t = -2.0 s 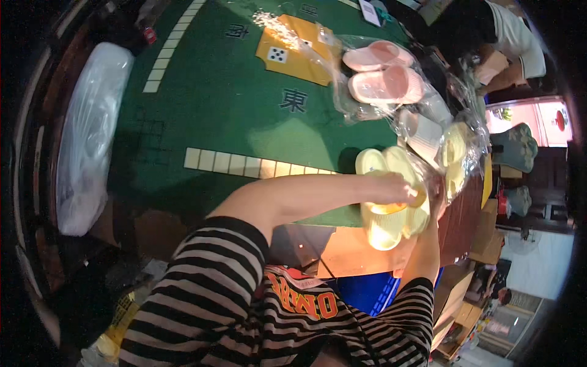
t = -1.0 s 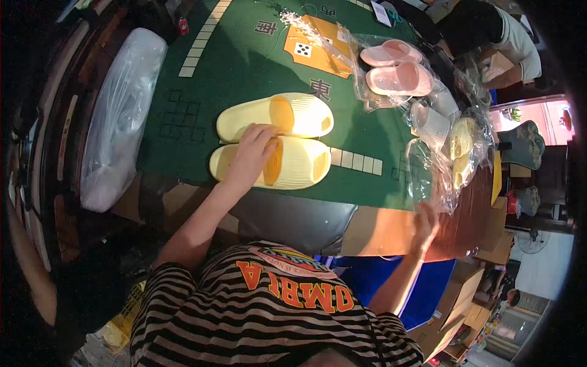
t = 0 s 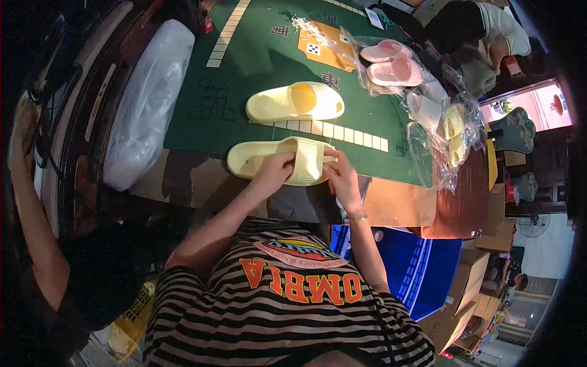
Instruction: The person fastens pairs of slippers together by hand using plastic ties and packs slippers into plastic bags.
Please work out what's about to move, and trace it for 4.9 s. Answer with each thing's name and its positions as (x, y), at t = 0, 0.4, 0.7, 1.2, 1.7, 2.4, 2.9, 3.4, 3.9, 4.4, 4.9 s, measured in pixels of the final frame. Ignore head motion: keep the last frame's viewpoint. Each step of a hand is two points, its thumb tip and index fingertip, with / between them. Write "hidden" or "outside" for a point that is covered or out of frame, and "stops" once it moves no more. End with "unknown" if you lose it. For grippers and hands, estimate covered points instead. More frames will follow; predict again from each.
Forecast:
yellow slipper: (294, 103) (294, 103) (294, 103) (294, 103) (294, 103) (294, 103) (294, 103) (299, 102) (291, 105) (279, 121) (279, 121)
thin plastic tie: hidden hidden (340, 146) (339, 147) (335, 147) (333, 147) (348, 151) (363, 154) (346, 134) (329, 116) (327, 115)
left hand: (294, 164)/(296, 159) (304, 159)/(308, 155) (300, 154)/(306, 159) (299, 149)/(304, 153) (292, 163)/(296, 158) (273, 138)/(280, 141) (232, 114)/(239, 109) (262, 98)/(269, 96) (300, 103)/(298, 102) (301, 114)/(298, 112) (298, 115)/(298, 112)
right hand: (327, 166)/(326, 155) (333, 167)/(326, 153) (335, 155)/(327, 156) (330, 153)/(327, 153) (325, 158)/(323, 154) (321, 163)/(320, 153) (348, 177)/(346, 172) (388, 149)/(384, 150) (336, 105)/(334, 106) (329, 117)/(326, 116) (327, 115)/(324, 115)

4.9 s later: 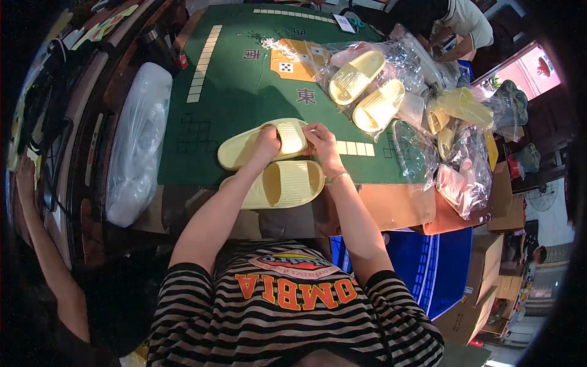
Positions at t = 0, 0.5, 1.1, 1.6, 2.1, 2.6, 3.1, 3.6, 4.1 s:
yellow slipper: (274, 184) (274, 184) (274, 184) (274, 184) (274, 184) (274, 184) (274, 179) (273, 177) (241, 170)
yellow slipper: (263, 143) (265, 142) (267, 141) (269, 142) (268, 142) (270, 141) (270, 142) (270, 142) (255, 131)
thin plastic tie: (306, 130) (307, 129) (339, 143) hidden hidden hidden hidden hidden hidden
left hand: (280, 134)/(281, 131) (281, 134)/(283, 131) (286, 139)/(287, 132) (288, 140)/(287, 131) (287, 138)/(287, 132) (281, 140)/(283, 139) (323, 183)/(325, 177) (332, 177)/(338, 168) (276, 164)/(278, 159)
right hand: (307, 130)/(304, 130) (308, 131)/(307, 131) (336, 145)/(339, 132) (346, 161)/(345, 160) (396, 157)/(390, 153) (415, 186)/(413, 181) (331, 186)/(330, 184) (351, 176)/(349, 178) (336, 167)/(332, 166)

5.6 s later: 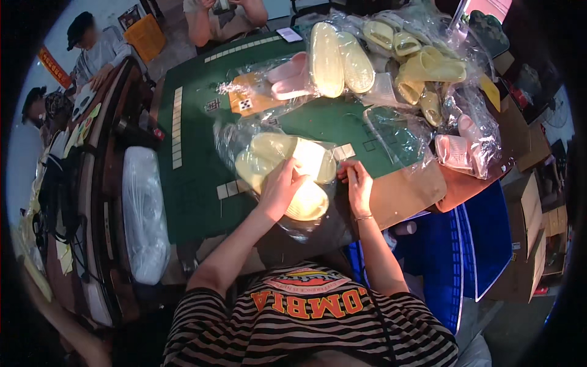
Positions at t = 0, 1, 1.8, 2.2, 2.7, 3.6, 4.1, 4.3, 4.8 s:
yellow slipper: (286, 188) (289, 219) (303, 218) (301, 215) (253, 210) (266, 222) (271, 224) stops
yellow slipper: (293, 156) (283, 172) (288, 172) (291, 179) (234, 181) (246, 194) stops
clear plastic bag: (275, 174) (272, 197) (280, 198) (286, 196) (409, 144) (404, 166) stops
left hand: (304, 173)/(297, 164) (241, 213)/(250, 187) (281, 214)/(285, 187) (297, 200)/(298, 187) (231, 196)/(234, 183) (268, 225)/(268, 222) (282, 216)/(286, 205) stops
right hand: (350, 167)/(344, 164) (350, 167)/(344, 164) (353, 170)/(348, 163) (342, 174)/(340, 170) (459, 127)/(455, 134) (311, 202)/(311, 199) (301, 204)/(301, 203) (302, 201)/(302, 201) (305, 199)/(306, 196)

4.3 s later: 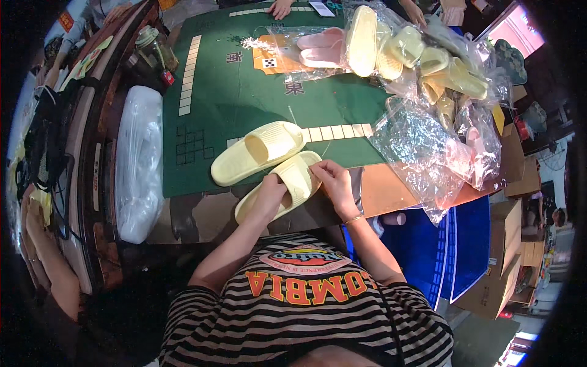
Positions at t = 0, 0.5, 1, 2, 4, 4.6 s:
yellow slipper: (279, 187) (279, 189) (277, 188) (281, 192) (283, 198) (274, 193)
clear plastic bag: (422, 154) (422, 154) (422, 154) (450, 155) (468, 148) (468, 148)
thin plastic tie: (324, 152) hidden hidden hidden hidden (327, 121)
left hand: (293, 179)/(296, 170) (292, 181)/(295, 173) (291, 179)/(294, 169) (273, 194)/(277, 185) (245, 191)/(250, 192) (248, 150)/(250, 146)
right hand: (316, 170)/(314, 169) (319, 167)/(320, 165) (315, 169)/(316, 166) (424, 161)/(424, 151) (321, 163)/(320, 160) (306, 138)/(300, 134)

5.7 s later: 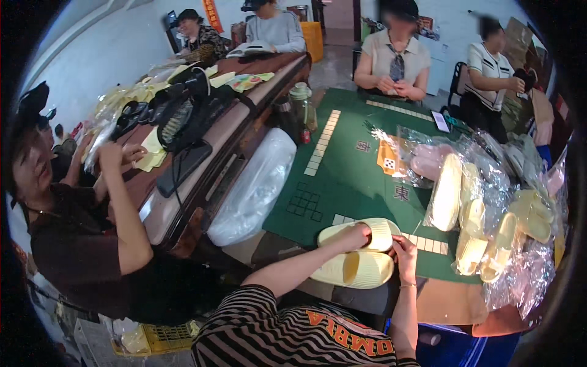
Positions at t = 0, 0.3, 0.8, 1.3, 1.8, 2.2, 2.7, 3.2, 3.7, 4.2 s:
yellow slipper: (351, 269) (351, 269) (351, 269) (351, 269) (351, 269) (351, 269) (352, 267) (360, 267) (362, 265) (304, 204)
yellow slipper: (360, 235) (357, 233) (358, 234) (358, 235) (359, 237) (359, 235) (360, 235) (364, 235) (364, 235) (287, 178)
left hand: (365, 236)/(370, 233) (365, 233)/(368, 230) (367, 233)/(369, 230) (367, 233)/(371, 232) (369, 236)/(372, 236) (370, 238)/(372, 236) (362, 256)/(368, 244) (355, 261)/(364, 238) (355, 241)/(365, 236) (292, 194)/(290, 178)
right hand: (394, 242)/(390, 236) (392, 238)/(389, 232) (392, 239)/(389, 235) (392, 239)/(389, 236) (394, 240)/(391, 236) (395, 237)/(392, 237) (428, 235)/(421, 233) (507, 323)/(505, 322) (467, 298)/(464, 298) (444, 284)/(444, 284)

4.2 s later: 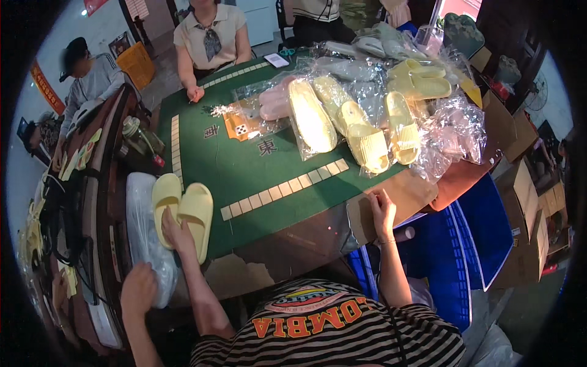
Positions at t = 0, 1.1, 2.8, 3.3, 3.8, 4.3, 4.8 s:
yellow slipper: (194, 220) (127, 199) hidden hidden hidden hidden hidden
yellow slipper: (167, 209) (155, 206) hidden hidden hidden hidden hidden
left hand: (181, 219)/(170, 207) (176, 196)/(195, 185) (84, 282)/(83, 272) (392, 328)/(436, 282) outside/(456, 364) (232, 185)/(220, 177) (233, 183)/(221, 175)
right hand: (372, 194)/(373, 194) (371, 196)/(372, 196) (377, 193)/(377, 194) (374, 192)/(374, 193) (380, 185)/(380, 186) (378, 187)/(379, 187) (256, 176)/(257, 174)

